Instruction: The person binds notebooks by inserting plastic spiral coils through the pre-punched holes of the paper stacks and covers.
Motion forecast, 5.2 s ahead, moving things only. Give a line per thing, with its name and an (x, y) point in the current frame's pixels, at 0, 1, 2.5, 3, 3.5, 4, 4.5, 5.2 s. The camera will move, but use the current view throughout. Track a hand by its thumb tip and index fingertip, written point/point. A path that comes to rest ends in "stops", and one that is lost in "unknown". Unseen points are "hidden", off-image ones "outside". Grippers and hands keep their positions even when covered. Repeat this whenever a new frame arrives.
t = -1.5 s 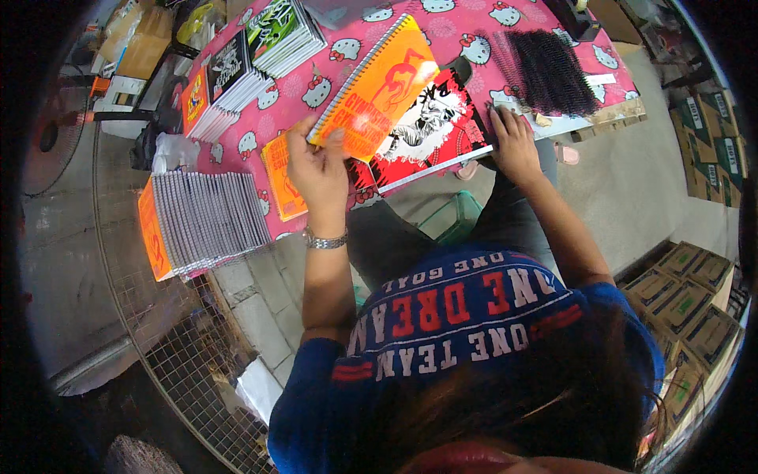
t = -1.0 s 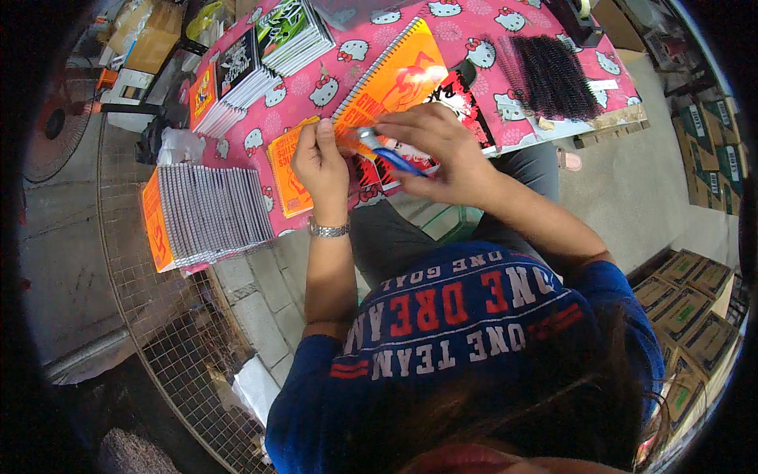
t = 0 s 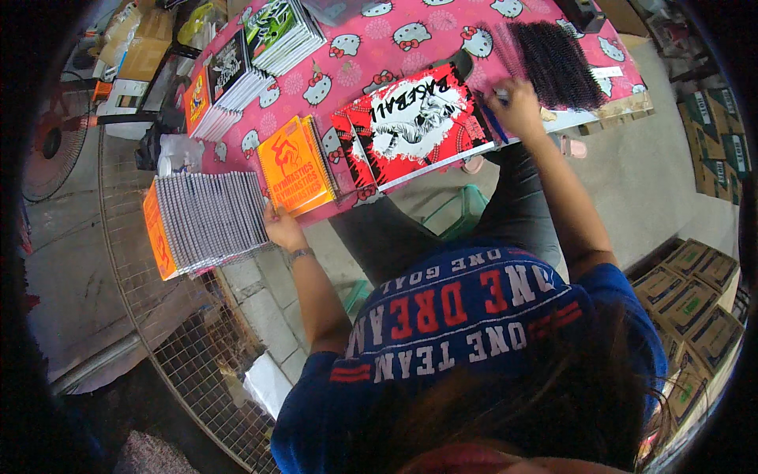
red baseball notebook: (417, 121) (423, 112) (385, 104) (383, 102) (382, 99) (382, 96) (378, 100) (380, 127)
black spiral coil: hidden hidden (457, 88) (460, 86) (461, 91) (461, 82) (462, 93) (455, 136)
left hand: (278, 202)/(269, 199) (417, 64)/(412, 58) (416, 98)/(421, 80) (420, 93)/(420, 80) (425, 91)/(422, 78) (424, 89)/(430, 71) (421, 100)/(427, 79) (407, 134)/(385, 115)
right hand: (489, 100)/(493, 82) (536, 19)/(539, 13) (457, 86)/(436, 63) (458, 87)/(447, 73) (456, 98)/(444, 80) (455, 98)/(448, 88) (453, 96)/(459, 71) (448, 76)/(451, 51)

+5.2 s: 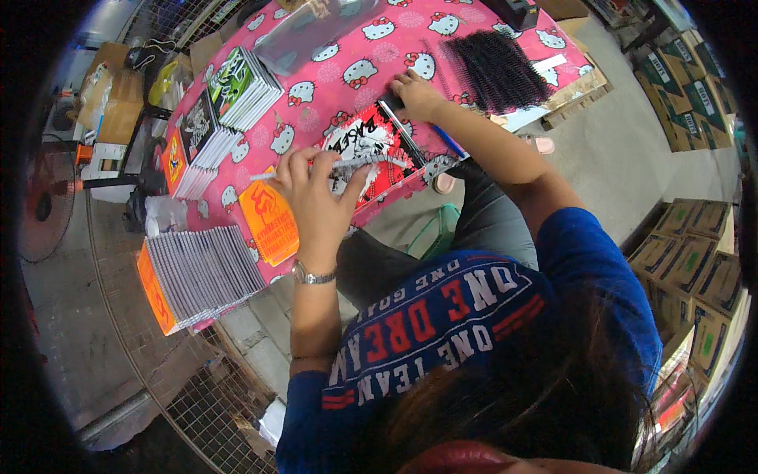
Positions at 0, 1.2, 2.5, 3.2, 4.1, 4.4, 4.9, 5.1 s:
red baseball notebook: (338, 169) (354, 157) (376, 146) (349, 161) (347, 151) (338, 150) (339, 148) (353, 147)
dark green rubber pad: (393, 97) (365, 131) (410, 99) (417, 92) (417, 92) (417, 92) (395, 101) (393, 101)
black spiral coil: (403, 164) (418, 153) (467, 114) hidden hidden hidden (415, 119) (403, 122)
left hand: (359, 171)/(336, 158) (368, 166)/(338, 146) (339, 147)/(330, 135) (327, 148)/(313, 148) (328, 155)/(319, 146) (330, 155)/(320, 148) (325, 155)/(296, 149) (337, 153)/(310, 150)
right hand: (397, 107)/(394, 83) (386, 150)/(353, 128) (397, 109)/(411, 86) (347, 147)/(344, 131) (347, 157)/(360, 137) (362, 149)/(367, 139) (402, 111)/(396, 91) (396, 111)/(394, 95)

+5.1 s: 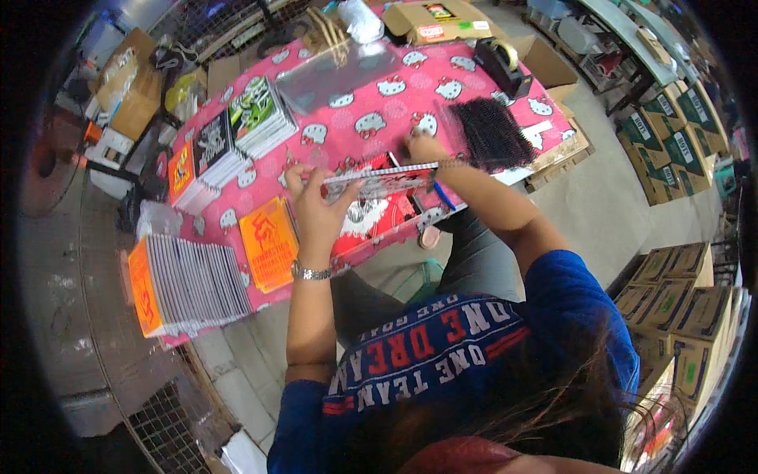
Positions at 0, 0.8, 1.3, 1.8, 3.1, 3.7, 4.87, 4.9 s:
blue-handled pliers: (443, 196) (443, 196) (443, 196) (443, 196) (391, 201) (384, 229) (443, 187) (443, 187)
red baseball notebook: (373, 182) (389, 185) (383, 194) (386, 197) (353, 168) (333, 172) (295, 231) (295, 231)
red baseball notebook: (373, 217) (373, 217) (373, 217) (373, 217) (373, 217) (373, 217) (363, 191) (365, 187)
dark green rubber pad: (405, 149) (386, 159) (370, 161) (368, 149) hidden (411, 141) stops
black spiral coil: (420, 168) (439, 180) (417, 184) (406, 190) (347, 146) (326, 157) hidden hidden
left hand: (358, 185)/(333, 178) (369, 186)/(343, 175) (359, 186)/(339, 173) (359, 188)/(340, 171) (324, 185)/(321, 184) (282, 204)/(276, 193) (345, 154)/(347, 145) (343, 150)/(344, 140)
right hand: (406, 159)/(407, 144) (404, 162)/(399, 157) (385, 179)/(363, 162) (384, 138)/(342, 139) (391, 211)/(385, 175) (373, 230)/(355, 209) (435, 108)/(426, 104) (434, 117)/(422, 111)

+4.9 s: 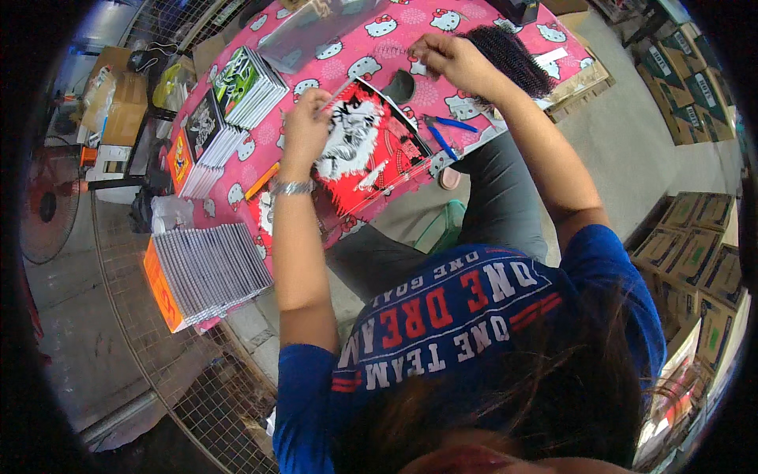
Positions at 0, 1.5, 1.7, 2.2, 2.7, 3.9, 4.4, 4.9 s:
red baseball notebook: (359, 142) (346, 138) (349, 130) (335, 151) (335, 153) (342, 146) (356, 140) (359, 134)
dark green rubber pad: (399, 87) (399, 87) (406, 85) (389, 122) (367, 113) (317, 117) (317, 110) (304, 119)
black spiral coil: (405, 52) (398, 119) (414, 135) (418, 153) (431, 137) (404, 115) (394, 118) (376, 121)
left hand: (330, 108)/(330, 97) (387, 130)/(381, 114) (390, 137)/(382, 120) (381, 152)/(361, 140) (365, 151)/(333, 137) (309, 152)/(292, 148) (319, 142)/(306, 134) (324, 136)/(303, 127)
right hand: (423, 55)/(409, 51) (399, 109)/(391, 87) (401, 73)/(397, 59) (415, 132)/(370, 125) (384, 120)/(360, 117) (331, 112)/(300, 116) (338, 82)/(296, 100) (317, 118)/(298, 119)

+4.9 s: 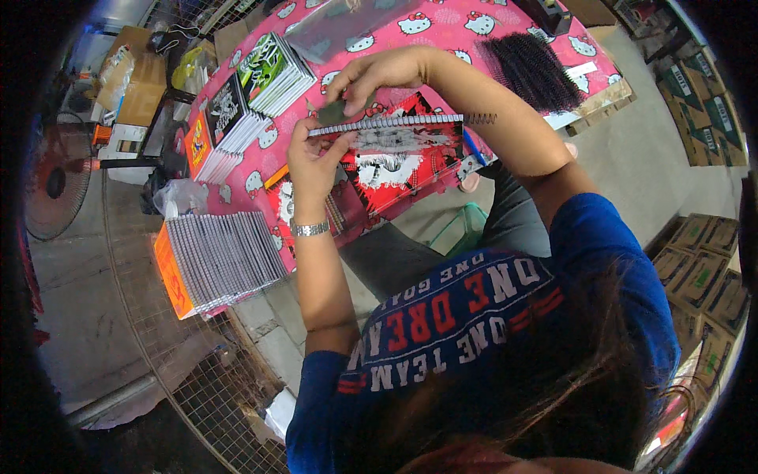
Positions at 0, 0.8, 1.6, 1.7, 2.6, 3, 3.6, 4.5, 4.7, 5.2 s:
blue-handled pliers: (473, 145) (480, 119) (364, 172) (376, 186) (469, 125) stops
red baseball notebook: (393, 134) (370, 111) (374, 108) (368, 107) (292, 212) stops
red baseball notebook: (397, 173) (397, 173) (397, 173) (397, 173) (412, 142) (395, 124) (386, 131) (389, 141) stops
dark green rubber pad: (333, 114) (437, 76) stops
black spiral coil: (405, 121) (343, 91) (350, 99) (347, 101) hidden hidden hidden hidden hidden hidden
black spiral coil: hidden hidden hidden hidden (495, 50) (457, 86) (428, 114) (430, 126) (428, 124) (430, 132)
left hand: (351, 132)/(330, 122) (325, 137)/(319, 133) (332, 154)/(324, 142) (330, 156)/(320, 146) (382, 111)/(383, 102) (347, 121)/(347, 110) (381, 131)/(361, 123) (389, 136)/(371, 129) stops
right hand: (347, 114)/(325, 114) (473, 133)/(475, 105) (371, 189)/(355, 164) (365, 180)/(349, 166) (485, 46)/(490, 45) (455, 83)/(443, 73) (428, 118)/(412, 105) (440, 127)/(422, 114) (434, 127)/(417, 110) (448, 138)/(420, 125)

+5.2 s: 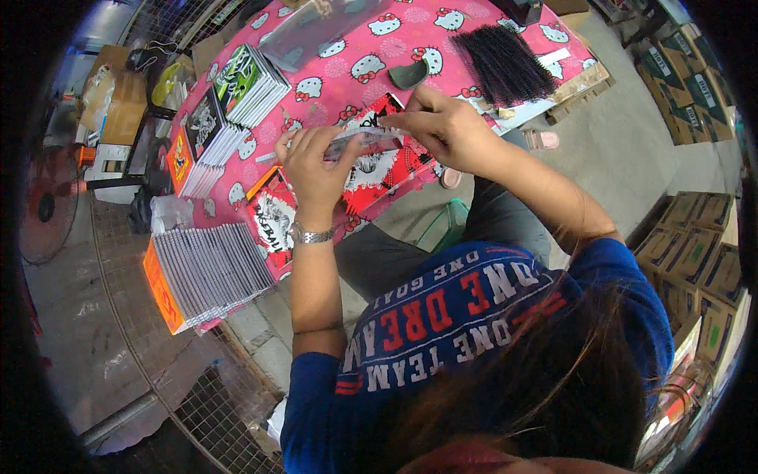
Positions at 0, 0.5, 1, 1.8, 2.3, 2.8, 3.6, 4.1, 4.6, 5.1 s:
red baseball notebook: (349, 143) (343, 134) (344, 132) (345, 140) (345, 144) (341, 134) (331, 139) stops
black spiral coil: (400, 130) (401, 111) (400, 105) (402, 130) (405, 137) (399, 114) (389, 116) (386, 113) (386, 120) (381, 123)
left hand: (362, 139)/(342, 132) (368, 127)/(341, 121) (370, 126)/(342, 122) (372, 137)/(345, 131) (371, 141)/(347, 134) (371, 126)/(346, 121) (378, 123)/(370, 107) (377, 124)/(366, 109) (374, 129)/(364, 118) (370, 133)/(363, 114)
right hand: (420, 135)/(390, 124) (404, 112)/(391, 100) (401, 102)/(388, 93) (404, 133)/(391, 123) (417, 139)/(392, 128) (399, 114)/(389, 119) (403, 118)/(386, 102) (389, 111)/(378, 97) (396, 123)/(384, 113) (390, 120)/(380, 100)

